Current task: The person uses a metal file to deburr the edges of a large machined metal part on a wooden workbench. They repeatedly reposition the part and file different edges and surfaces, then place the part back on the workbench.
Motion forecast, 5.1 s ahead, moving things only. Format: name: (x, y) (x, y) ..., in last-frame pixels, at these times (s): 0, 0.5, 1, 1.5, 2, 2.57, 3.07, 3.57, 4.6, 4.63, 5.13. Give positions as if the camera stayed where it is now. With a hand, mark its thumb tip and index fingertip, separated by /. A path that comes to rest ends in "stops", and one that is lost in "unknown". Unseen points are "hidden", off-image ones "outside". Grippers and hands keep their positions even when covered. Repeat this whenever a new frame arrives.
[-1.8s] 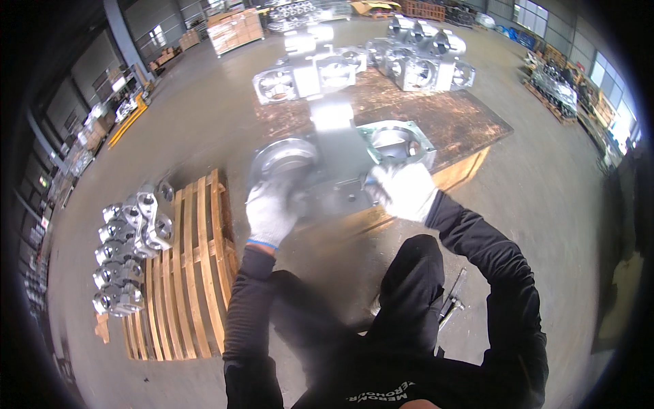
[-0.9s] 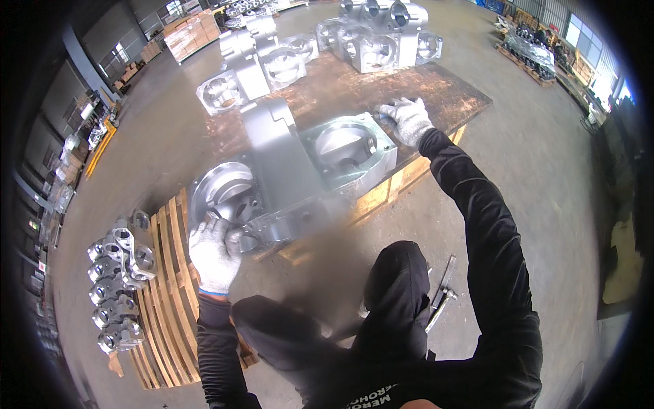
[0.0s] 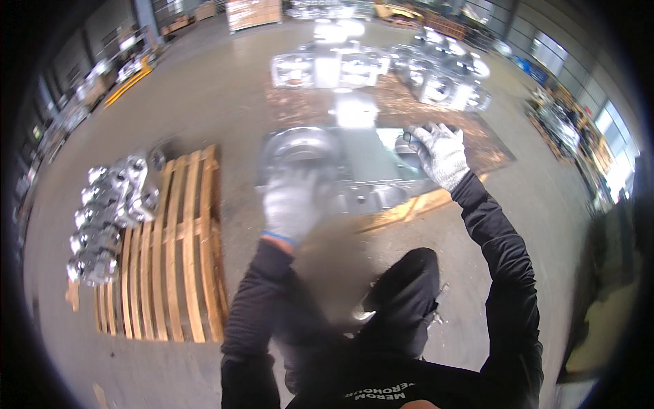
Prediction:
large machined metal part: (356, 162) (334, 163) (322, 163) (320, 162) (326, 164) (341, 165) (349, 163) (352, 156) (356, 156) stops
blue-handled deburring file: (407, 145) (280, 123) (277, 125) (280, 122) (280, 133) (328, 132) (382, 133) (435, 151) (438, 137) stops
left hand: (320, 185)/(312, 176) (331, 187)/(322, 172) (338, 189)/(326, 171) (338, 189)/(328, 173) (336, 188)/(328, 175) (327, 184)/(322, 176) (330, 175)/(321, 168) (269, 155)/(271, 142) (283, 171)/(281, 157) stops
right hand: (417, 148)/(409, 133) (286, 123)/(274, 119) (283, 123)/(276, 122) (288, 121)/(280, 121) (285, 132)/(280, 129) (294, 164)/(289, 159) (377, 136)/(379, 117) (426, 143)/(435, 141) (437, 136)/(439, 131) stops

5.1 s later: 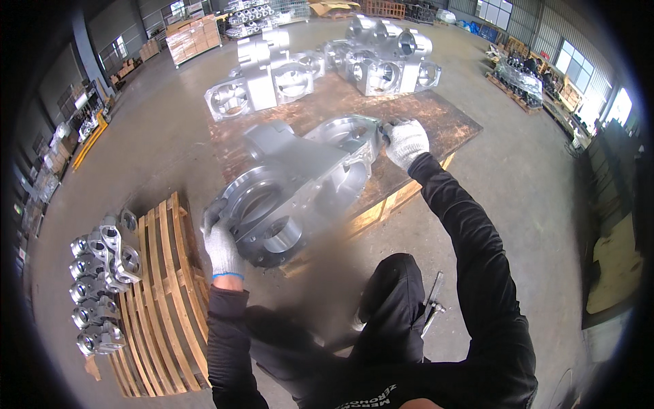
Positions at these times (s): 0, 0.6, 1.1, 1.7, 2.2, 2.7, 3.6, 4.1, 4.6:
large machined metal part: (304, 182) (296, 183) (295, 187) (296, 183) (296, 182) (292, 184) (297, 180) (290, 187) (290, 187)
blue-handled deburring file: (385, 134) (386, 140) (370, 158) (364, 165) (361, 168) (338, 186) (321, 201) (316, 196) (316, 208)
left hand: (232, 219)/(226, 204) (236, 213)/(232, 203) (237, 207)/(232, 197) (235, 206)/(234, 196) (234, 207)/(233, 199) (234, 206)/(227, 194) (240, 197)/(235, 185) (176, 219)/(182, 208) (109, 399)/(80, 360)
right hand: (387, 136)/(386, 130) (386, 145)/(386, 137) (368, 172)/(370, 159) (363, 166)/(364, 154) (361, 171)/(361, 157) (335, 195)/(337, 176) (316, 207)/(319, 189) (308, 206)/(314, 194) (225, 310)/(220, 297)

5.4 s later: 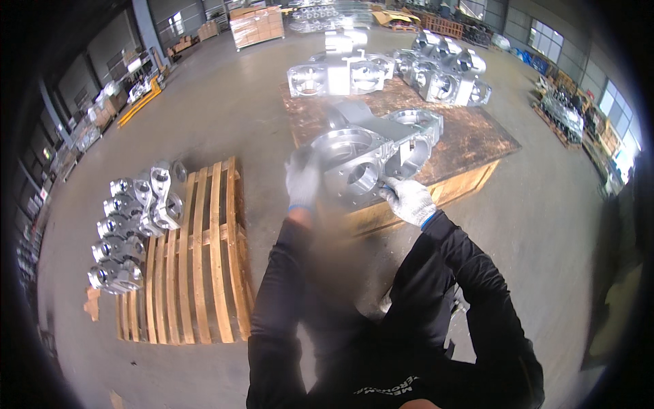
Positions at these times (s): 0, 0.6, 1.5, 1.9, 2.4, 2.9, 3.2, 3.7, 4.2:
large machined metal part: (370, 145) (376, 151) (387, 151) (386, 148) (377, 146) (386, 133) (393, 141) (365, 155) (391, 140)
blue-handled deburring file: (382, 185) (383, 216) (385, 214) (423, 178) (421, 107) (452, 129) (465, 177) (450, 172) (419, 196)
left hand: (316, 154)/(303, 150) (336, 170)/(323, 156) (327, 179)/(313, 156) (317, 181)/(306, 172) (309, 189)/(315, 190) (298, 130)/(308, 135) (296, 120)/(303, 129) (263, 168)/(260, 169) (379, 82)/(367, 76)
right hand: (385, 190)/(387, 182) (384, 214)/(388, 217) (379, 211)/(375, 207) (411, 180)/(418, 163) (414, 101)/(416, 110) (447, 124)/(441, 133) (461, 164)/(456, 163) (444, 169)/(454, 161) (417, 195)/(422, 198)

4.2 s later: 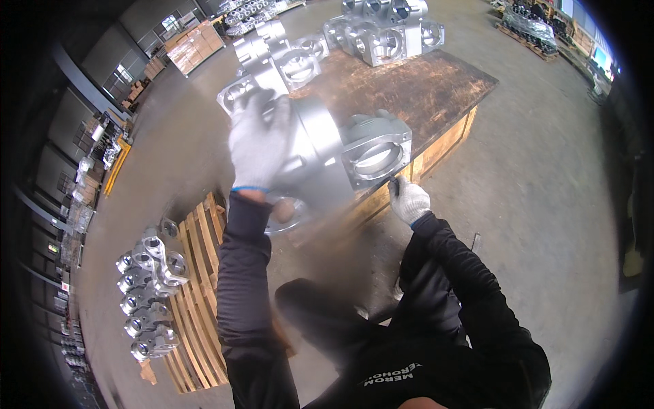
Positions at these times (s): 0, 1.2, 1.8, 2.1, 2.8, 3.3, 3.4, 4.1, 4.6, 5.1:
large machined metal part: (319, 164) (325, 160) (329, 156) (315, 156) (302, 163) (303, 161) (303, 162) (308, 166) (305, 166) (292, 164)
blue-handled deburring file: (393, 184) (409, 174) (430, 141) (414, 162) (391, 187) (376, 211) (389, 190) (360, 154) (318, 137) (320, 143)
left hand: (277, 101)/(265, 96) (274, 104)/(266, 100) (283, 115)/(263, 95) (255, 112)/(249, 93) (234, 100)/(227, 106) (234, 97)/(222, 105) (235, 97)/(224, 105) (253, 93)/(236, 98) stops
right hand: (391, 184)/(397, 184) (400, 169)/(403, 174) (415, 139)/(417, 139) (401, 161)/(400, 156) (393, 196)/(394, 185) (376, 212)/(378, 204) (387, 197)/(387, 188) (362, 150)/(361, 135) (313, 141)/(316, 127) (286, 177)/(284, 160)

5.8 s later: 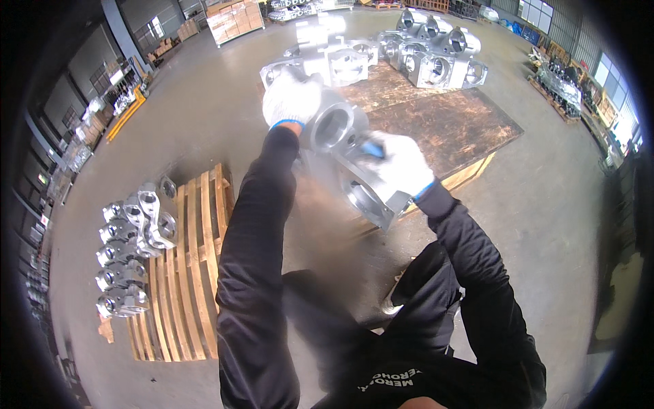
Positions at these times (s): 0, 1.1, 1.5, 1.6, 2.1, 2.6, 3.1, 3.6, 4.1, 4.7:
large machined metal part: (347, 155) (370, 154) (353, 146) (355, 143) (359, 147) (357, 150) (359, 145) (374, 153) stops
blue-handled deburring file: (372, 149) (366, 249) (368, 226) (367, 219) (346, 241) (365, 222) (364, 225) (404, 204) (389, 217) (393, 216)
left hand: (317, 75)/(295, 73) (362, 74)/(339, 49) (314, 142)/(301, 140) (313, 151)/(302, 154) (316, 158)/(307, 154) (315, 152)/(305, 156) (316, 149)/(305, 155) (324, 147)/(314, 145) stops
right hand: (369, 159)/(371, 140) (358, 254)/(368, 233) (370, 234)/(371, 219) (373, 228)/(371, 212) (348, 242)/(350, 239) (365, 227)/(366, 220) (362, 233)/(363, 220) (401, 211)/(403, 201) (383, 215)/(389, 213) (390, 219)/(392, 213)

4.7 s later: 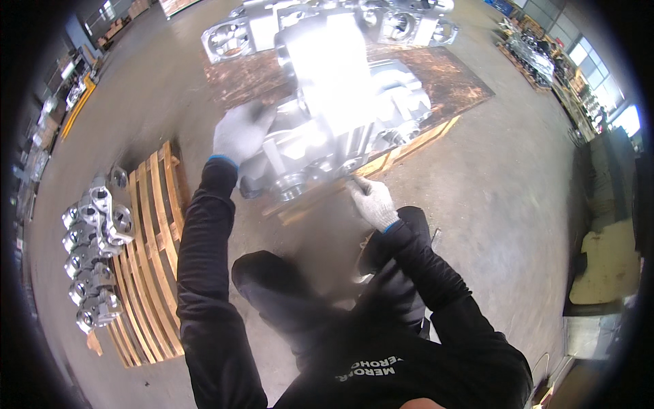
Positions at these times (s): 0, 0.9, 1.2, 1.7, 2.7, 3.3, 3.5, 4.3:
blue-handled deburring file: (353, 183) (397, 158) (425, 138) (428, 146) (392, 180) (364, 198) (381, 177) (416, 148)
left hand: (272, 108)/(263, 111) (261, 111)/(253, 107) (252, 111)/(250, 112) (253, 77)/(234, 58) (318, 27)/(315, 1) (329, 24)/outside (328, 24)/outside (336, 17)/(319, 1)
right hand: (350, 186)/(352, 179) (393, 158)/(396, 154) (419, 141)/(415, 135) (418, 144)/(419, 139) (388, 192)/(394, 175) (362, 198)/(366, 197) (379, 178)/(386, 175) (409, 153)/(407, 143)

